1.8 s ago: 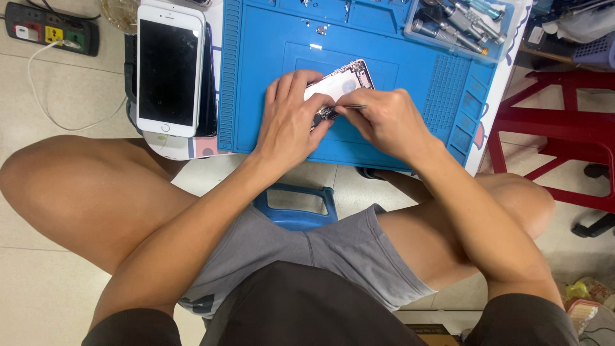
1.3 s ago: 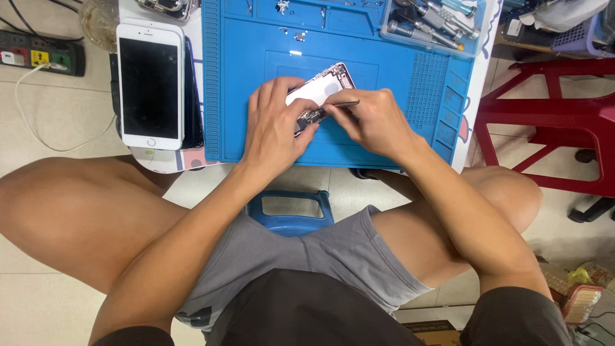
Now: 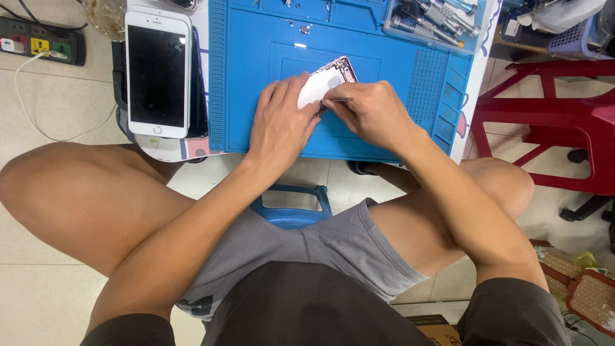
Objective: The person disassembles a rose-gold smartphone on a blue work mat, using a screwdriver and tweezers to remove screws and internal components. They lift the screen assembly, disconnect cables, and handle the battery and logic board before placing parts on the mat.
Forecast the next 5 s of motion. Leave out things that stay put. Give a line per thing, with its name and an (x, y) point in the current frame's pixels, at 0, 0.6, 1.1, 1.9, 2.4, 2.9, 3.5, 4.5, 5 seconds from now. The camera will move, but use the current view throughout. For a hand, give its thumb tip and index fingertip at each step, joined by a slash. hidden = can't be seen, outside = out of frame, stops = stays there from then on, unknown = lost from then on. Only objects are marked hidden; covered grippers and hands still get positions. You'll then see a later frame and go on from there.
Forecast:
opened rose-gold smartphone: (318, 90) (319, 92) (319, 90) (320, 89) (328, 86) (353, 95) (336, 131) (336, 136) (334, 141)
curved metal tweezers: (339, 100) (379, 79) (379, 80) (437, 58) (433, 80) stops
left hand: (317, 117)/(315, 108) (317, 118)/(316, 104) (317, 117)/(318, 100) (318, 117)/(320, 97) (327, 112)/(329, 62) (367, 117)/(352, 54) (348, 94)/(350, 86) (340, 99)/(349, 93) (343, 108)/(343, 103)
right hand: (332, 98)/(326, 101) (360, 78)/(355, 79) (359, 77)/(355, 81) (427, 54)/(425, 66) (427, 89)/(439, 81) (385, 87)/(370, 92) (363, 107)/(355, 125) (364, 107)/(348, 122) (356, 115)/(345, 125)

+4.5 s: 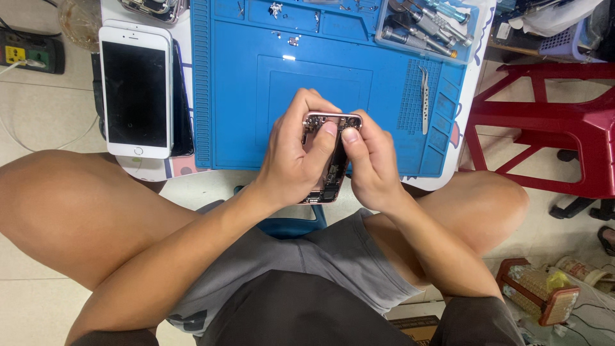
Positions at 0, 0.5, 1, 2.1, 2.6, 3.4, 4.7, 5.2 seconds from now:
opened rose-gold smartphone: (328, 158) (326, 163) (334, 161) (337, 157) (324, 141) (327, 134) (332, 136) (337, 141)
curved metal tweezers: (425, 102) (425, 102) (425, 102) (425, 102) (425, 102) (398, 107) (350, 126) (372, 121)
left hand: (330, 123)/(340, 116) (335, 131)/(335, 124) (339, 132)/(344, 119) (341, 130)/(352, 112) (319, 111)/(331, 85) (330, 113)/(324, 75) (332, 120)/(328, 80) (338, 123)/(336, 83)
right hand: (356, 126)/(340, 140) (348, 136)/(336, 144) (355, 134)/(343, 140) (361, 131)/(350, 136) (388, 92)/(361, 87) (393, 111)/(404, 85) (349, 126)/(343, 119) (409, 107)/(398, 98)

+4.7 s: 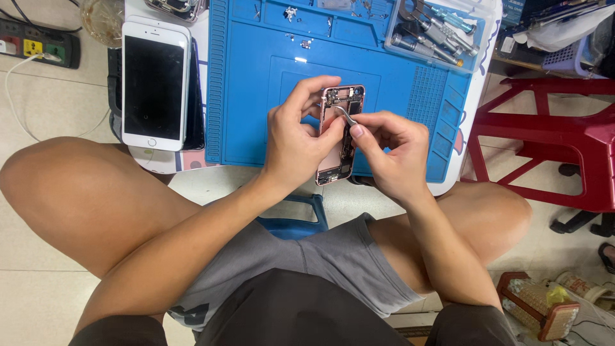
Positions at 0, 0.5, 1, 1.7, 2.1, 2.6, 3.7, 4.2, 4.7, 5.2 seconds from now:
opened rose-gold smartphone: (339, 135) (344, 139) (353, 151) (345, 153) (344, 145) (352, 151) (340, 147) (335, 146) (337, 149) (324, 125)
curved metal tweezers: (357, 125) (379, 121) (401, 117) (395, 118) (402, 122) (400, 143) (402, 134) (394, 123) (394, 121) (422, 87)
left hand: (340, 119)/(338, 80) (346, 122)/(346, 83) (359, 144)/(371, 116) (348, 124)/(362, 121) (341, 107)/(357, 104) (349, 129)/(359, 125) (347, 119)/(352, 110) (345, 108)/(350, 105) (350, 112)/(353, 109) (327, 93)/(330, 85)
right hand: (356, 126)/(351, 119) (415, 109)/(404, 100) (363, 119)/(375, 109) (351, 123)/(366, 124) (363, 127)/(364, 121) (360, 141)/(372, 138) (357, 131)/(363, 121) (353, 127)/(358, 114) (360, 122)/(363, 117) (422, 80)/(418, 78)

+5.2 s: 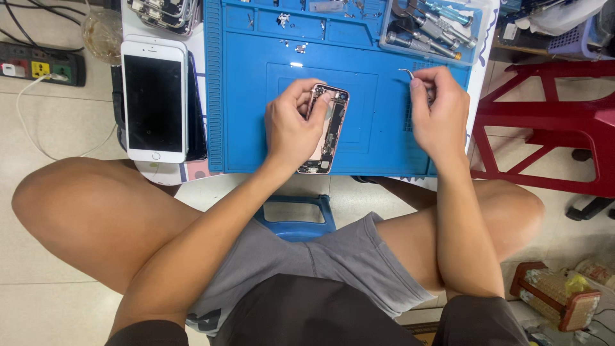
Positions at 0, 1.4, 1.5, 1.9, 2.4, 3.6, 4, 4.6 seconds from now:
curved metal tweezers: (419, 85) (428, 94) stops
left hand: (323, 98)/(325, 90) (321, 90)/(312, 75) (322, 91)/(311, 76) (324, 91)/(317, 85) (324, 93)/(317, 93) (325, 129)/(316, 97) stops
right hand: (418, 79)/(414, 77) (462, 17)/(459, 16) (462, 20)/(462, 16) (458, 20)/(461, 14) (469, 21)/(473, 15) (459, 25)/(464, 19) (471, 17)/(474, 11) (464, 43)/(465, 34)

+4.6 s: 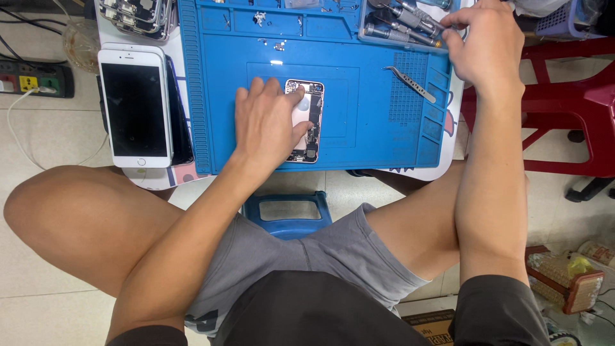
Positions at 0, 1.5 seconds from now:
silver precision screwdriver: (419, 18) (400, 53)
right hand: (446, 30)/(446, 21) (384, 51)/(373, 53)

